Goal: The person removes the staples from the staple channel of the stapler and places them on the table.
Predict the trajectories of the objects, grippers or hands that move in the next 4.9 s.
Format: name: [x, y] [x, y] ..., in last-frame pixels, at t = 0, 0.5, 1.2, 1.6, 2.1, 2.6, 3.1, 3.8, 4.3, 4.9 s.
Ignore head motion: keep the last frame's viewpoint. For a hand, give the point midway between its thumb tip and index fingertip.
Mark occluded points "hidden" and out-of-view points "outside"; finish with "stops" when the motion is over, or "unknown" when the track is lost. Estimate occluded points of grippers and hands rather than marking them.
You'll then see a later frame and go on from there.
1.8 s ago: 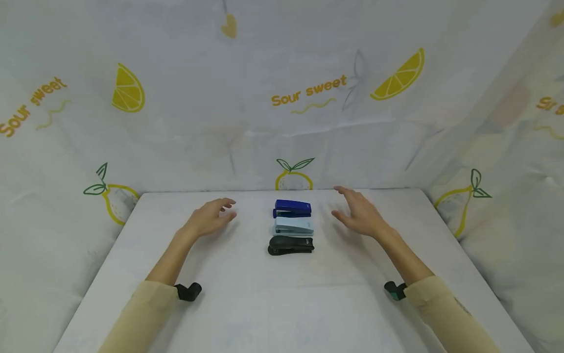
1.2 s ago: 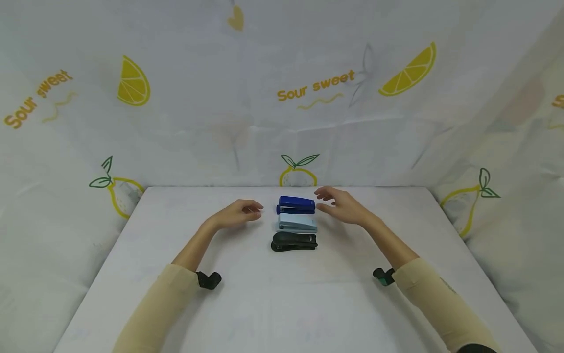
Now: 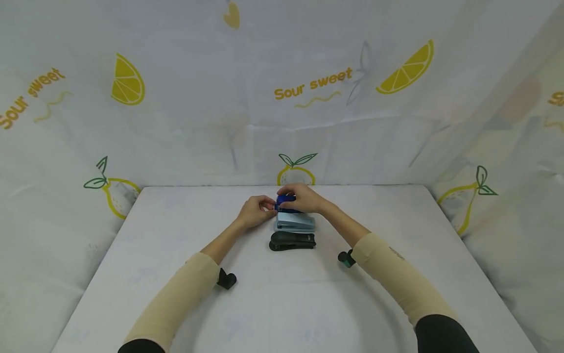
dark blue stapler: [291, 203] [292, 204] [298, 206] [300, 206] [304, 206] [304, 207] [304, 207] [300, 210] [297, 210] [296, 211]
right hand: [286, 200] [288, 199] [305, 189] [322, 186] [348, 197] [349, 197] [331, 191] [299, 204] stops

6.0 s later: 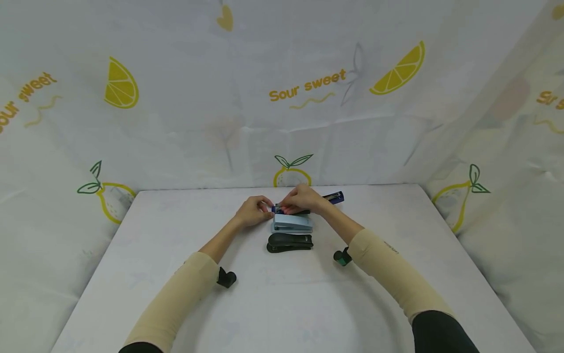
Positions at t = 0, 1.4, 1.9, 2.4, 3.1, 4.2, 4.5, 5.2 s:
silver staple strip: [280, 207] [331, 198] [343, 207] [345, 211] [347, 212] hidden hidden [346, 212]
left hand: [278, 211] [279, 212] [279, 212] [279, 212] [278, 212] [279, 223] [278, 227] [279, 228]
right hand: [288, 205] [342, 200] [356, 207] [357, 211] [360, 211] [319, 205] [302, 209] [281, 222]

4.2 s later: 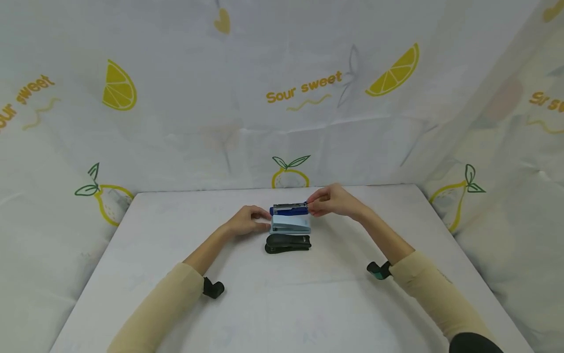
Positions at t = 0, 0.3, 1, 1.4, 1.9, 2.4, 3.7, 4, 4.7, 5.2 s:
right hand: [316, 206] [300, 209] [279, 222] [280, 221] [294, 212] [313, 208] [351, 218] [352, 218] [338, 212] [313, 222]

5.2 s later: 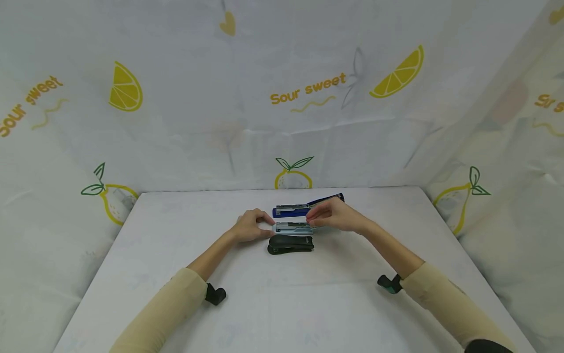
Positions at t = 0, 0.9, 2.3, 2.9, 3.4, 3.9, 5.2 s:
light blue stapler: [300, 227] [289, 228] [286, 227] [286, 228] [286, 229] [300, 228] [304, 227]
silver staple strip: [283, 226] [283, 226] [283, 225] [283, 225] [285, 220] [299, 210] [356, 215]
right hand: [316, 223] [297, 228] [296, 227] [294, 225] [295, 221] [311, 212] [371, 217]

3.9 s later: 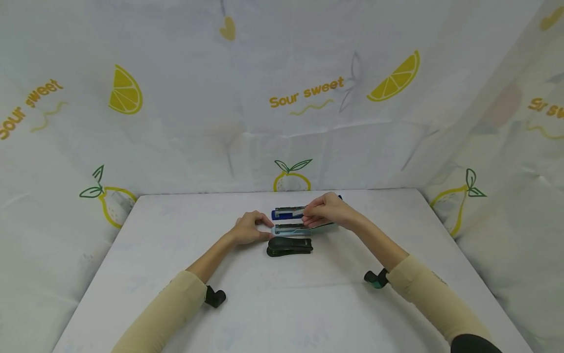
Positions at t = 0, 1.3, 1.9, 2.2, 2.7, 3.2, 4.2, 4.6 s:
silver staple strip: [298, 212] [355, 217] [353, 225] stops
left hand: [279, 233] [278, 233] [279, 233] [279, 233] [278, 233] [276, 233] [276, 251] [277, 251]
right hand: [310, 214] [369, 219] [367, 227] [366, 230] [371, 226] [363, 219] [297, 234] [285, 241]

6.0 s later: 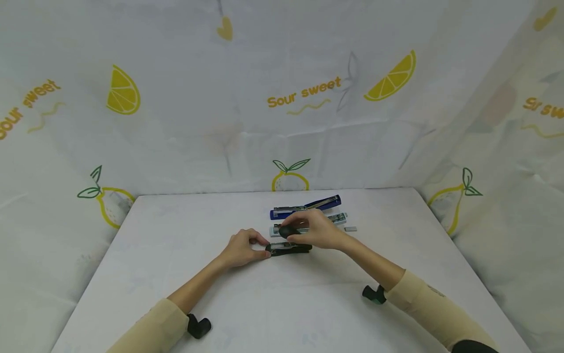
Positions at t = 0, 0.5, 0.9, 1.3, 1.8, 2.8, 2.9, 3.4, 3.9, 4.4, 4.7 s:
right hand: [291, 234] [314, 229] [329, 227] [347, 234] [350, 235] [317, 236] [309, 238] [298, 247] [293, 251] stops

